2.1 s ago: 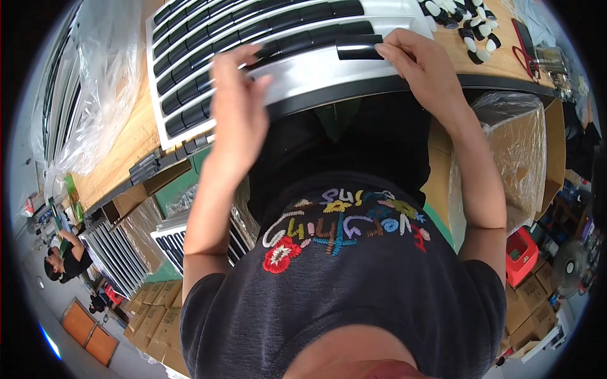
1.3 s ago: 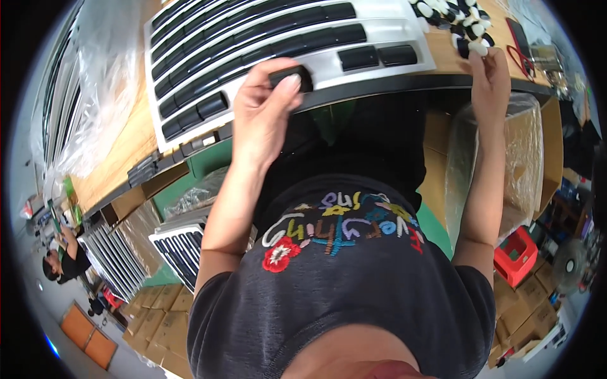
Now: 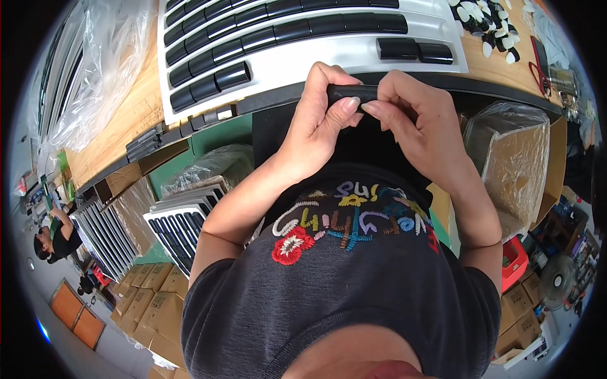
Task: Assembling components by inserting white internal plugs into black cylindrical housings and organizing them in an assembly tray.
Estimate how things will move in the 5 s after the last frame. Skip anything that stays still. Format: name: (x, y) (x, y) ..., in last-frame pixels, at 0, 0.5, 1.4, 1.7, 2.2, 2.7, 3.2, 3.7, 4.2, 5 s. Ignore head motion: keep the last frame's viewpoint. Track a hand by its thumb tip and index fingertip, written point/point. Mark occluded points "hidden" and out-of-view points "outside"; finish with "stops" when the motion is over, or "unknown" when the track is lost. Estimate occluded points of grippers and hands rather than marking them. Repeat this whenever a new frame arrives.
black cylindrical housing: (349, 95) (360, 49) stops
black cylindrical housing: (232, 76) (235, 70) (343, 67) (347, 73) (327, 81) (308, 78) (315, 77) (304, 97) (309, 109) (312, 55)
white plug with black base: hidden hidden (419, 57) (391, 74) (367, 78) (373, 69) (349, 76) (335, 93) (337, 108) hidden
left hand: (356, 96)/(353, 83) (235, 81)/(246, 67) (342, 73)/(343, 50) (350, 75)/(346, 53) (334, 86)/(327, 61) (313, 93)/(295, 71) (321, 98)/(314, 84) (309, 92)/(308, 82) (310, 105)/(313, 95) (207, 93)/(210, 82)
right hand: (373, 103)/(392, 112) (387, 43)/(395, 42) (436, 56)/(432, 39) (391, 81)/(410, 60) (388, 92)/(399, 85) (394, 87)/(403, 84) (356, 85)/(361, 93) (338, 106)/(349, 111) (339, 116)/(359, 121) (423, 29)/(425, 30)

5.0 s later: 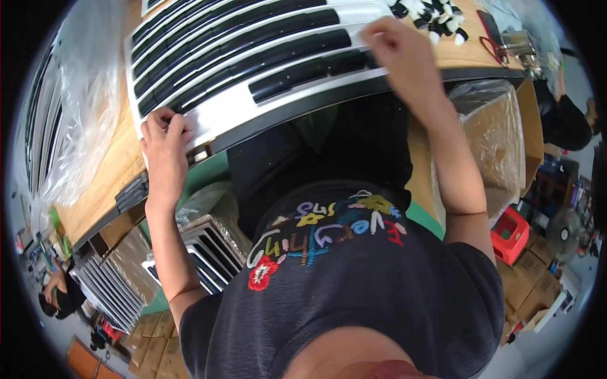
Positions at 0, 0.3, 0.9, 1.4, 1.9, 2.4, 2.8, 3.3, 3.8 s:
black cylindrical housing: (176, 124) (215, 122) (311, 95) (293, 116) (238, 137) (232, 101) stops
black cylindrical housing: (160, 141) (160, 141) (160, 141) (160, 141) (160, 141) (158, 139) (263, 110) (302, 99) (297, 122)
white plug with black base: hidden (445, 36) (350, 77) (323, 104) (259, 124) hidden hidden hidden hidden
white plug with black base: hidden hidden hidden hidden hidden hidden hidden (342, 88) (330, 114)
left hand: (181, 132)/(183, 122) (224, 114)/(207, 100) (309, 94)/(313, 80) (307, 115)/(303, 102) (248, 135)/(237, 121) (164, 142)/(161, 135) (264, 112)/(260, 95) (308, 97)/(307, 84) (310, 120)/(307, 107)
right hand: (371, 37)/(374, 37) (444, 34)/(450, 30) (379, 78)/(383, 83) (331, 114)/(349, 118) (262, 131)/(287, 133) (363, 23)/(373, 26) (422, 21)/(433, 34) (362, 90)/(375, 100) (335, 123)/(355, 128)

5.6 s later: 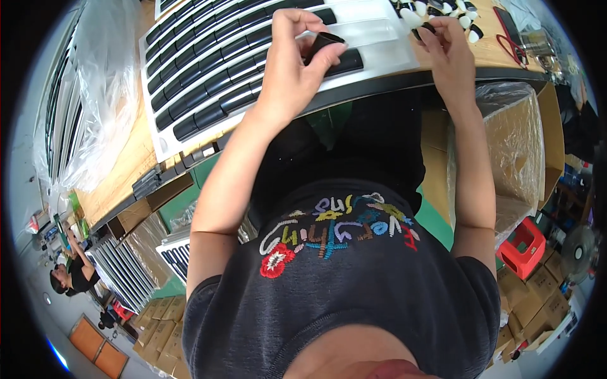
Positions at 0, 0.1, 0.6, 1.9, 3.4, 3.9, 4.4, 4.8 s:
black cylindrical housing: (345, 62) (345, 62) (345, 62) (345, 62) (345, 62) (345, 62) (345, 62) (325, 67)
black cylindrical housing: (322, 68) (322, 68) (322, 68) (322, 68) (322, 68) (322, 68) (322, 68) (288, 78)
black cylindrical housing: (307, 72) (307, 72) (307, 72) (307, 72) (307, 72) (307, 72) (307, 72) (266, 86)
black cylindrical housing: (324, 47) (316, 56) (326, 96) (376, 56) (376, 56) (376, 56) (376, 56) (362, 57)
black cylindrical housing: (305, 48) (305, 48) (305, 48) (305, 43) (314, 83) (335, 115) (410, 46) (400, 49)
white plug with black base: (419, 28) (389, 44) (357, 90) hidden hidden hidden hidden hidden
white plug with black base: hidden hidden hidden (405, 13) (344, 75) (354, 113) (426, 45) (415, 48)
left hand: (339, 46)/(326, 29) (339, 61)/(322, 41) (343, 96)/(342, 81) (309, 50)/(320, 43) (322, 79)/(323, 71) (344, 117)/(336, 112) (279, 53)/(294, 43) (276, 56)/(279, 52)
right hand: (419, 32)/(426, 27) (405, 49)/(405, 37) (360, 101)/(376, 103) (422, 20)/(421, 8) (349, 88)/(367, 91) (351, 129)/(371, 131) (430, 46)/(443, 53) (418, 48)/(431, 54)

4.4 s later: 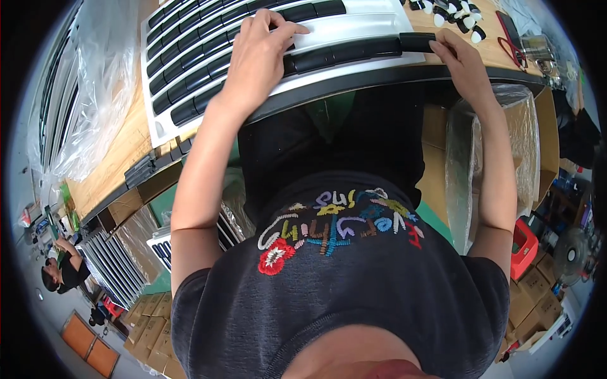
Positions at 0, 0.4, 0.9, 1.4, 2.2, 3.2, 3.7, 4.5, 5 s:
black cylindrical housing: (351, 51) (338, 52) (355, 48) stops
black cylindrical housing: (313, 60) (301, 60) (321, 55) stops
black cylindrical housing: (286, 66) (274, 69) (287, 67) stops
black cylindrical housing: (281, 38) (283, 36) (274, 34) (278, 28) (305, 71) (385, 17) (395, 26) (372, 80) (330, 52)
white plug with black base: hidden hidden hidden (441, 15) (341, 68) (402, 18) (408, 27) (378, 36) (348, 49)
left hand: (287, 39)/(303, 30) (282, 44)/(286, 39) (280, 44)/(285, 41) (293, 32)/(287, 20) (322, 66)/(320, 56) (138, 106)/(134, 102) (154, 120)/(153, 115) (378, 78)/(377, 75) (334, 48)/(330, 44)
right hand: (436, 42)/(448, 51) (423, 44)/(435, 51) (419, 22)/(427, 26) (447, 21)/(454, 24) (347, 77)/(363, 82) (406, 20)/(415, 28) (410, 24)/(419, 33) outside/(328, 32) (366, 45)/(355, 43)

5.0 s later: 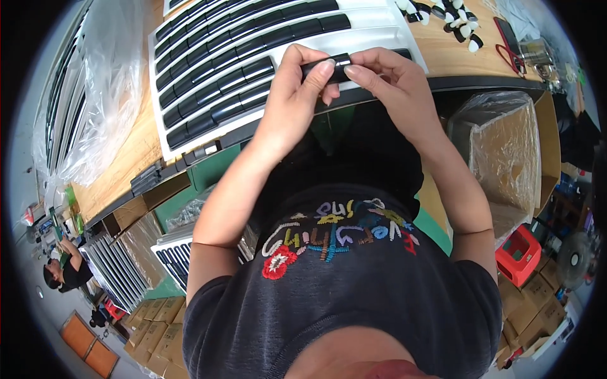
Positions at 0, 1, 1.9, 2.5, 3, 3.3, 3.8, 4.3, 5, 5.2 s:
black cylindrical housing: (326, 69) hidden (386, 37) stops
black cylindrical housing: (258, 69) (300, 63) (314, 100) (349, 43) stops
black cylindrical housing: (230, 81) (230, 81) (230, 81) (231, 63) (233, 70) (284, 72) (288, 89) (296, 98) (313, 49) (312, 49)
black cylindrical housing: (207, 95) (207, 95) (207, 95) (207, 95) (207, 95) (207, 95) (207, 95) (207, 95) (207, 80) (203, 81)
white plug with black base: hidden (388, 39) (347, 93) hidden hidden hidden hidden hidden hidden hidden
white plug with black base: hidden hidden hidden hidden (433, 3) (347, 58) (324, 78) (332, 88) hidden hidden
left hand: (331, 64)/(327, 60) (311, 65)/(308, 50) (331, 101)/(323, 84) (237, 72)/(251, 57) (246, 69)/(243, 64) (296, 69)/(289, 54) (311, 87)/(306, 73) (318, 97)/(314, 84) (214, 86)/(224, 76) (215, 87)/(219, 80)
right hand: (362, 60)/(352, 58) (392, 41)/(383, 20) (349, 107)/(371, 111) (366, 31)/(383, 41) (426, 5)/(431, 10) (359, 53)/(361, 54) (338, 80)/(341, 68) (331, 101)/(349, 106) (338, 30)/(356, 36) (402, 5)/(410, 10)

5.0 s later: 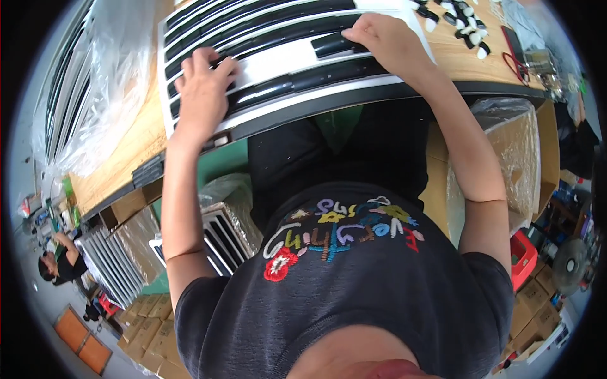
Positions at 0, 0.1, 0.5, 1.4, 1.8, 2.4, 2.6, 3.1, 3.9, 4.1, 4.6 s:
black cylindrical housing: (220, 69) (215, 71) (219, 74) (292, 83) (294, 98) (263, 110) (246, 110) (262, 114) (293, 56) stops
black cylindrical housing: (196, 95) (196, 95) (196, 95) (196, 95) (196, 95) (196, 95) (196, 95) (196, 95) (195, 80) (190, 86) (330, 78)
white plug with black base: hidden hidden (432, 26) (326, 76) (325, 90) (300, 98) (297, 93) (301, 102) hidden hidden hidden
left hand: (225, 78)/(235, 68) (225, 79)/(230, 71) (226, 83)/(228, 70) (291, 77)/(301, 73) (303, 87)/(302, 88) (276, 99)/(271, 96) (263, 95)/(260, 96) (282, 104)/(277, 101) (206, 91)/(211, 81) (197, 93)/(195, 86) (335, 86)/(328, 61)
right hand: (354, 29)/(370, 36) (416, 10)/(423, 15) (434, 21)/(444, 23) (334, 82)/(348, 86) (327, 100)/(351, 103) (304, 109)/(327, 111) (314, 103)/(334, 107) (303, 116)/(326, 118) (316, 44)/(333, 47) (442, 26)/(448, 28) (464, 44)/(474, 45)

